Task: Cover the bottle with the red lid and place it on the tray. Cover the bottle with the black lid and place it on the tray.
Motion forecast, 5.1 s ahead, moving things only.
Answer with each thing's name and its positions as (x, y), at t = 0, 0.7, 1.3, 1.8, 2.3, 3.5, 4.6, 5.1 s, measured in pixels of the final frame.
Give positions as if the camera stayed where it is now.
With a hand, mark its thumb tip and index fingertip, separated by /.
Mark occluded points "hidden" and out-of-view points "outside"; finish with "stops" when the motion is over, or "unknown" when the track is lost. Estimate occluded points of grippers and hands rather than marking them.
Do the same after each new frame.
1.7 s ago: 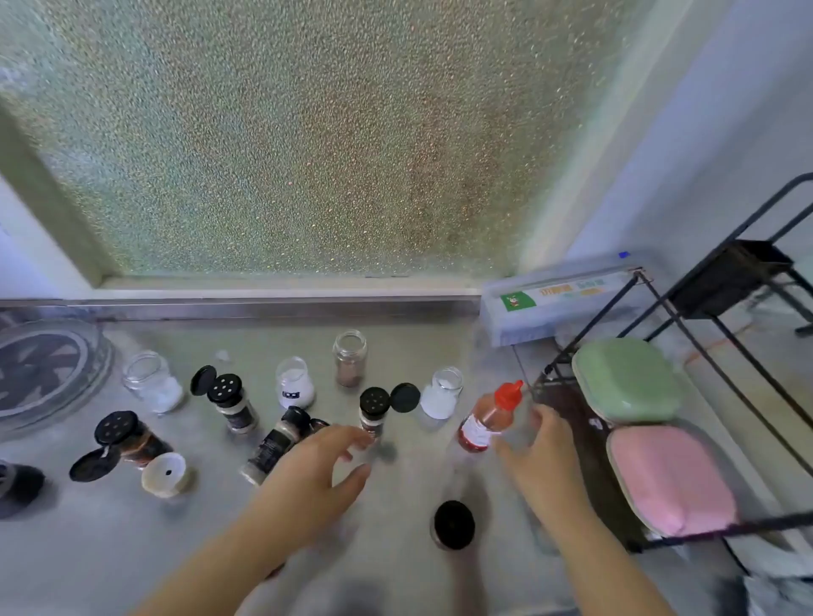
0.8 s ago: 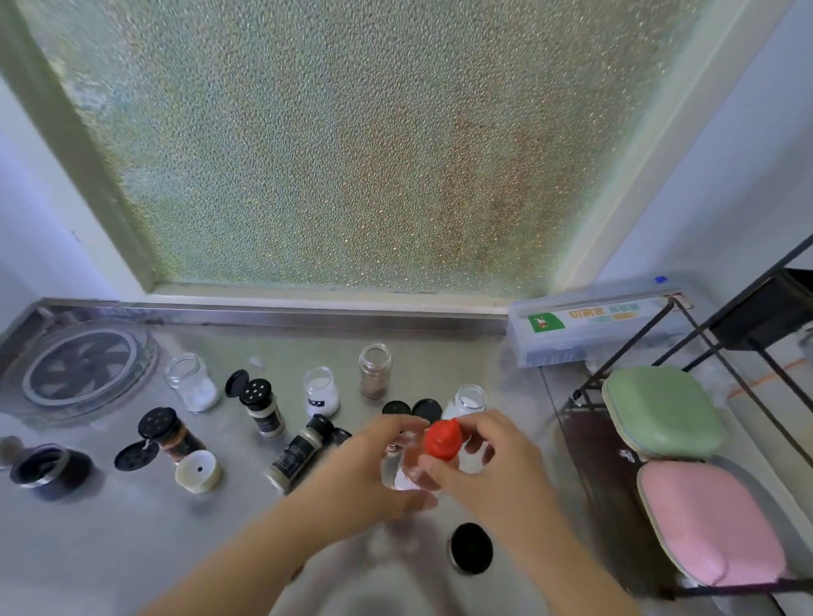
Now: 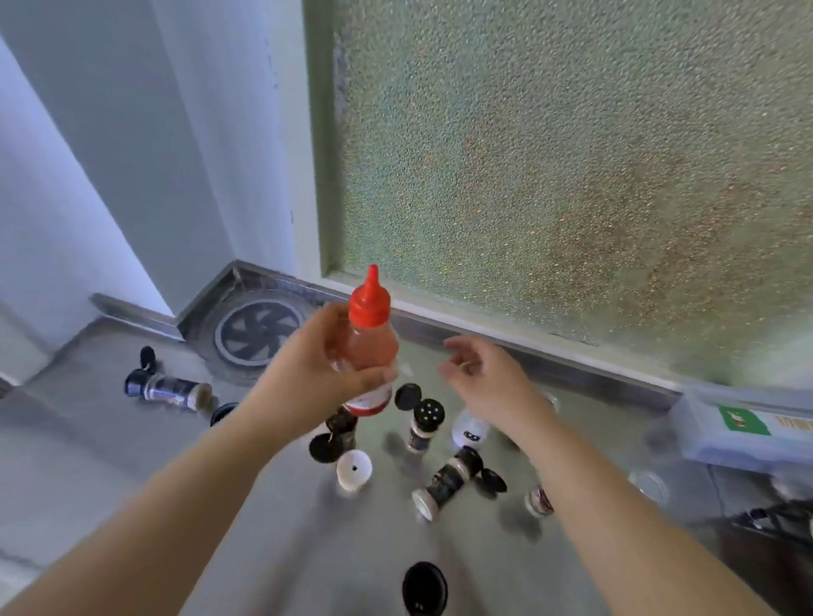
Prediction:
squeeze bottle with red nozzle: (370, 349) (295, 331) (383, 324) (458, 367) (439, 373) (241, 307) (240, 343) (240, 343)
small transparent nozzle cap: (405, 370) (399, 343) (487, 292) (588, 379) (576, 376) (205, 254) (222, 297) (222, 297)
black grinder top with steel collar: (224, 414) (224, 414) (224, 414) (224, 414) (224, 414) (224, 414) (238, 431) (274, 370)
left hand: (398, 383)/(378, 321) (312, 348)/(306, 296) (394, 365)/(409, 291) (475, 429)/(513, 339) (479, 464)/(498, 339) (237, 311)/(227, 283) (230, 441)/(253, 393) (271, 387)/(277, 342)
right hand: (435, 362)/(437, 344) (395, 340)/(395, 343) (479, 304)/(464, 279) (583, 365)/(572, 391) (566, 393)/(557, 362) (267, 297)/(274, 269) (328, 381)/(326, 369) (364, 395)/(360, 377)

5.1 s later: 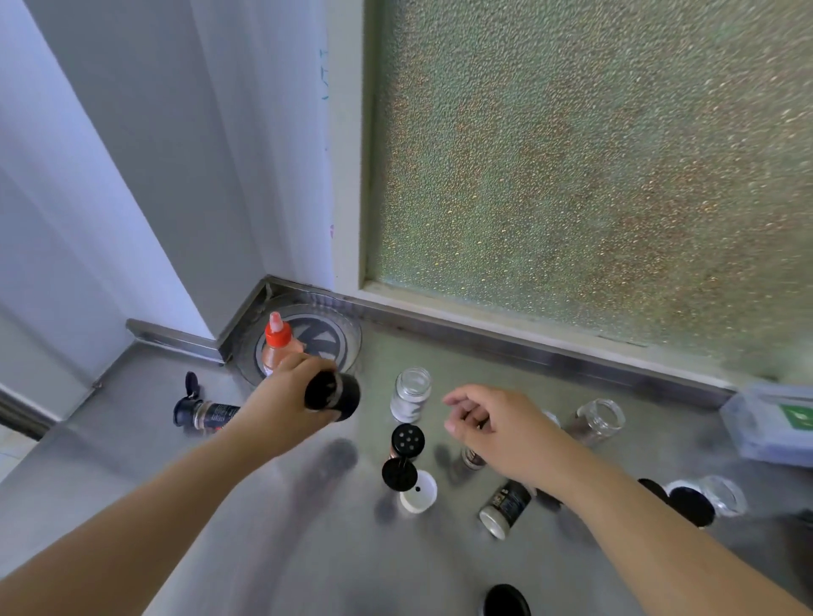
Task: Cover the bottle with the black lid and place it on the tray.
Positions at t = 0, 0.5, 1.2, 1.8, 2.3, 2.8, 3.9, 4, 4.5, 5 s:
black grinder top with steel collar: (332, 392) (540, 399) (780, 511) (798, 493) (747, 487) (779, 498) outside outside outside (783, 313)
tall glass salt bottle: (709, 497) (709, 497) (709, 497) (709, 497) (718, 509) (730, 515) (801, 474) (797, 480) (787, 456) (742, 427)
left hand: (338, 414)/(339, 366) (565, 440)/(585, 382) (654, 488)/(681, 467) (671, 482)/(713, 470) (748, 570)/(717, 493) (764, 541)/(758, 511) outside outside outside outside/(773, 382)
right hand: (444, 420)/(435, 401) (560, 406)/(545, 388) (805, 536)/(810, 493) (805, 524)/outside (759, 515)/(755, 452) (792, 523)/(784, 455) outside outside outside/(793, 378) (800, 386)/(753, 331)

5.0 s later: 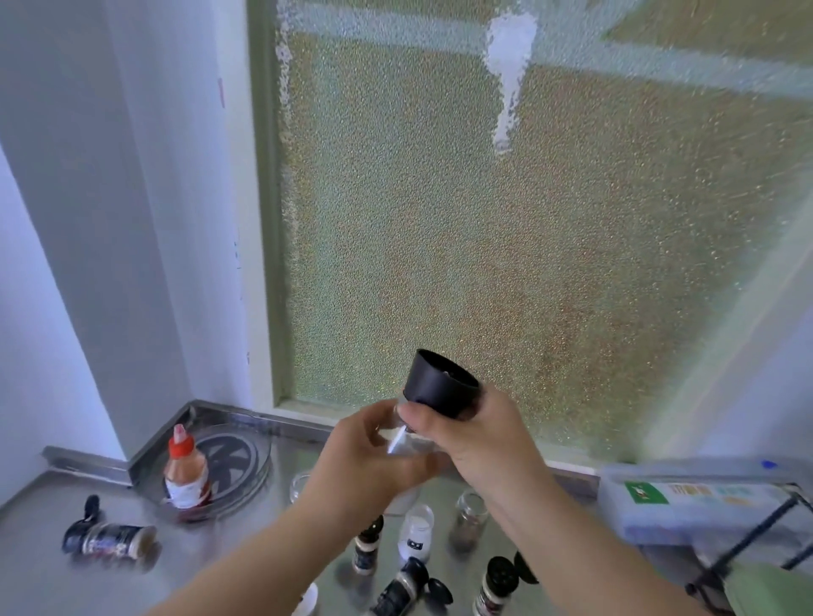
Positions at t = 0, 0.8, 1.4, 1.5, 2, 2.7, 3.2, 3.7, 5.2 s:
black grinder top with steel collar: (440, 385) (391, 369) (364, 367) (350, 369) (324, 385) (211, 417) (213, 432) stops
tall glass salt bottle: (406, 451) (370, 463) (340, 445) (335, 460) (303, 478) (203, 466) (216, 469) (221, 475) (221, 475)
spice shaker with black flip lid: (109, 540) (109, 540) (109, 540) (109, 540) (109, 540) (109, 540) (109, 540) (124, 553) (303, 464)
left hand: (454, 464)/(433, 424) (392, 449)/(410, 437) (377, 444)/(369, 412) (362, 441)/(365, 417) (330, 467)/(347, 429) (211, 466)/(201, 427) (139, 501)/(141, 480) (125, 508)/(90, 541) (311, 485)/(318, 428)
right hand: (395, 415)/(410, 394) (382, 419)/(361, 384) (314, 401)/(343, 376) (313, 408)/(338, 371) (290, 448)/(294, 404) (195, 461)/(201, 424) (207, 463)/(213, 447) (234, 470)/(239, 440) (297, 438)/(309, 443)

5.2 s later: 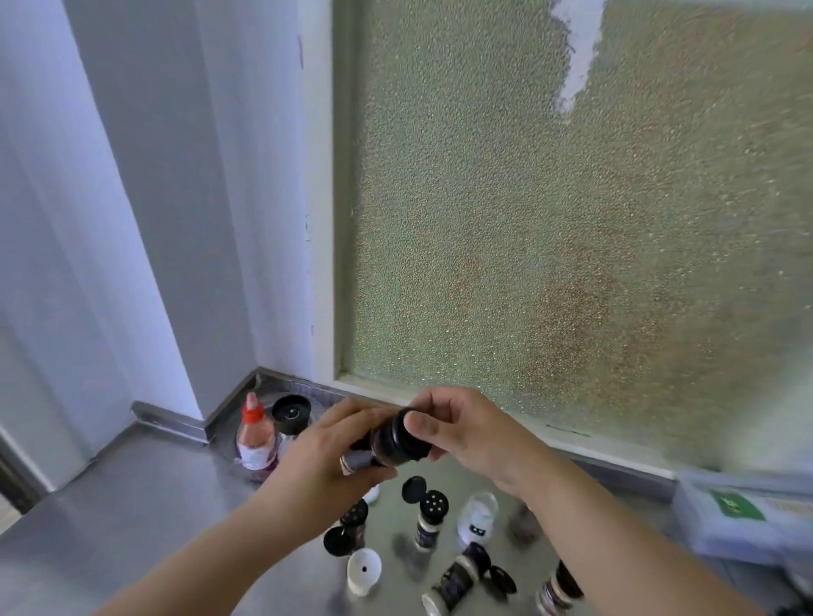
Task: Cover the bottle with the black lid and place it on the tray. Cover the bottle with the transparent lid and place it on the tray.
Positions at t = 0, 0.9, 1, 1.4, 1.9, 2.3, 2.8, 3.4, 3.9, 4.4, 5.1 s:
spice shaker with black flip lid: (384, 446) (374, 441) (376, 438) (377, 427) (360, 426) (336, 436) (293, 461) (338, 419) (286, 434) (284, 442) (284, 442)
short glass jar of white powder: (370, 493) (370, 493) (370, 493) (370, 493) (370, 493) (370, 493) (370, 493) (370, 493) (370, 493) (370, 493) (368, 472)
left hand: (401, 472)/(408, 413) (377, 470)/(393, 417) (382, 469)/(391, 415) (386, 455)/(390, 402) (365, 451)/(374, 398) (349, 465)/(351, 398) (302, 484)/(306, 433) (279, 494)/(287, 453) (216, 483)/(232, 443) (237, 489)/(248, 484) (375, 489)/(376, 450)
right hand: (399, 426)/(398, 428) (390, 406)/(397, 441) (399, 414)/(387, 419) (412, 383)/(402, 451) (373, 430)/(367, 401) (341, 442)/(344, 412) (292, 460)/(291, 431) (329, 414)/(334, 401) (275, 427)/(280, 409) (292, 422)/(300, 388) (452, 472)/(451, 448)

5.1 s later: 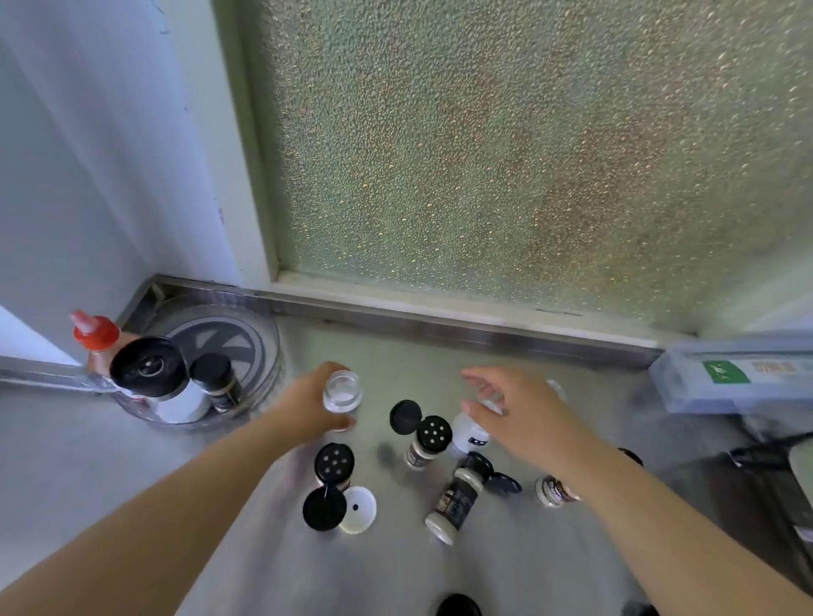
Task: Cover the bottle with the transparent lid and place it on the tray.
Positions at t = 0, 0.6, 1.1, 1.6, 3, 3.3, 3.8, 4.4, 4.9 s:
short glass jar of white powder: (340, 394) (397, 334) (562, 491) (651, 589) outside outside (779, 548) (616, 494) (531, 495)
round steel and black jar lid: (639, 610) (639, 610) (639, 610) outside outside outside outside (645, 447) (608, 477)
left hand: (356, 422)/(349, 372) (428, 376)/(413, 312) (597, 546)/(595, 462) outside/(687, 566) outside outside outside (728, 592)/(637, 390) (606, 557)/(572, 401)
right hand: (461, 400)/(454, 368) (521, 427)/(512, 397) (617, 564)/(601, 530) outside/(652, 603) outside outside outside (767, 516)/(650, 471) (740, 567)/(562, 448)

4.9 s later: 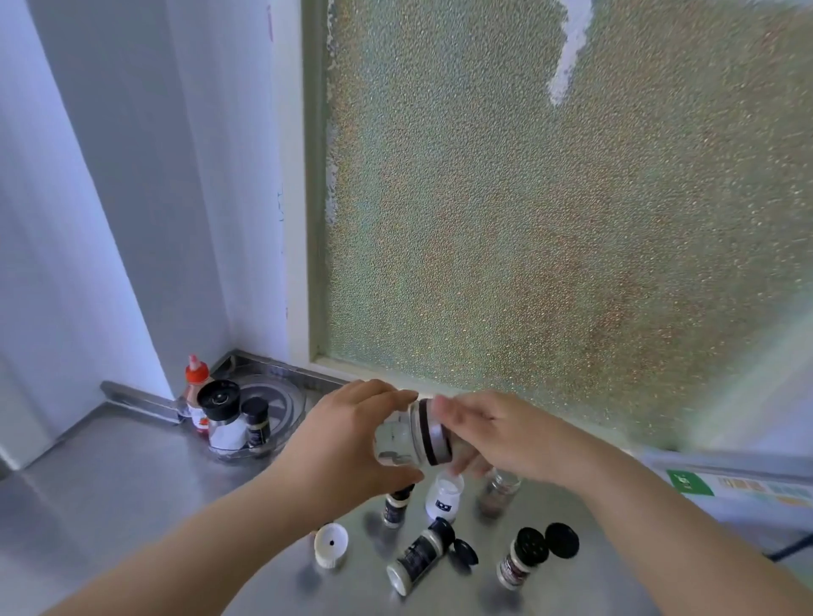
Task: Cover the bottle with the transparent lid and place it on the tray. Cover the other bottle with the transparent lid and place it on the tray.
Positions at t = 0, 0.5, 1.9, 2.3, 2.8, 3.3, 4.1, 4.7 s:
short glass jar of white powder: (394, 437) (370, 434) (256, 432) (257, 415) (267, 384) (255, 427) stops
round steel and black jar lid: (433, 432) (402, 424) (265, 415) (272, 396) (270, 371) (251, 406) stops
left hand: (428, 476)/(423, 394) (410, 472)/(402, 395) (278, 444)/(268, 413) (289, 440)/(276, 394) (195, 421)/(182, 367) (204, 448)/(208, 411) (403, 566)/(404, 546) (388, 600)/(396, 583)
right hand: (422, 415)/(415, 417) (392, 467)/(387, 393) (253, 405)/(280, 438) (252, 415)/(260, 392) (269, 390)/(276, 374) (265, 413)/(279, 367) (458, 594)/(446, 561) outside/(424, 605)

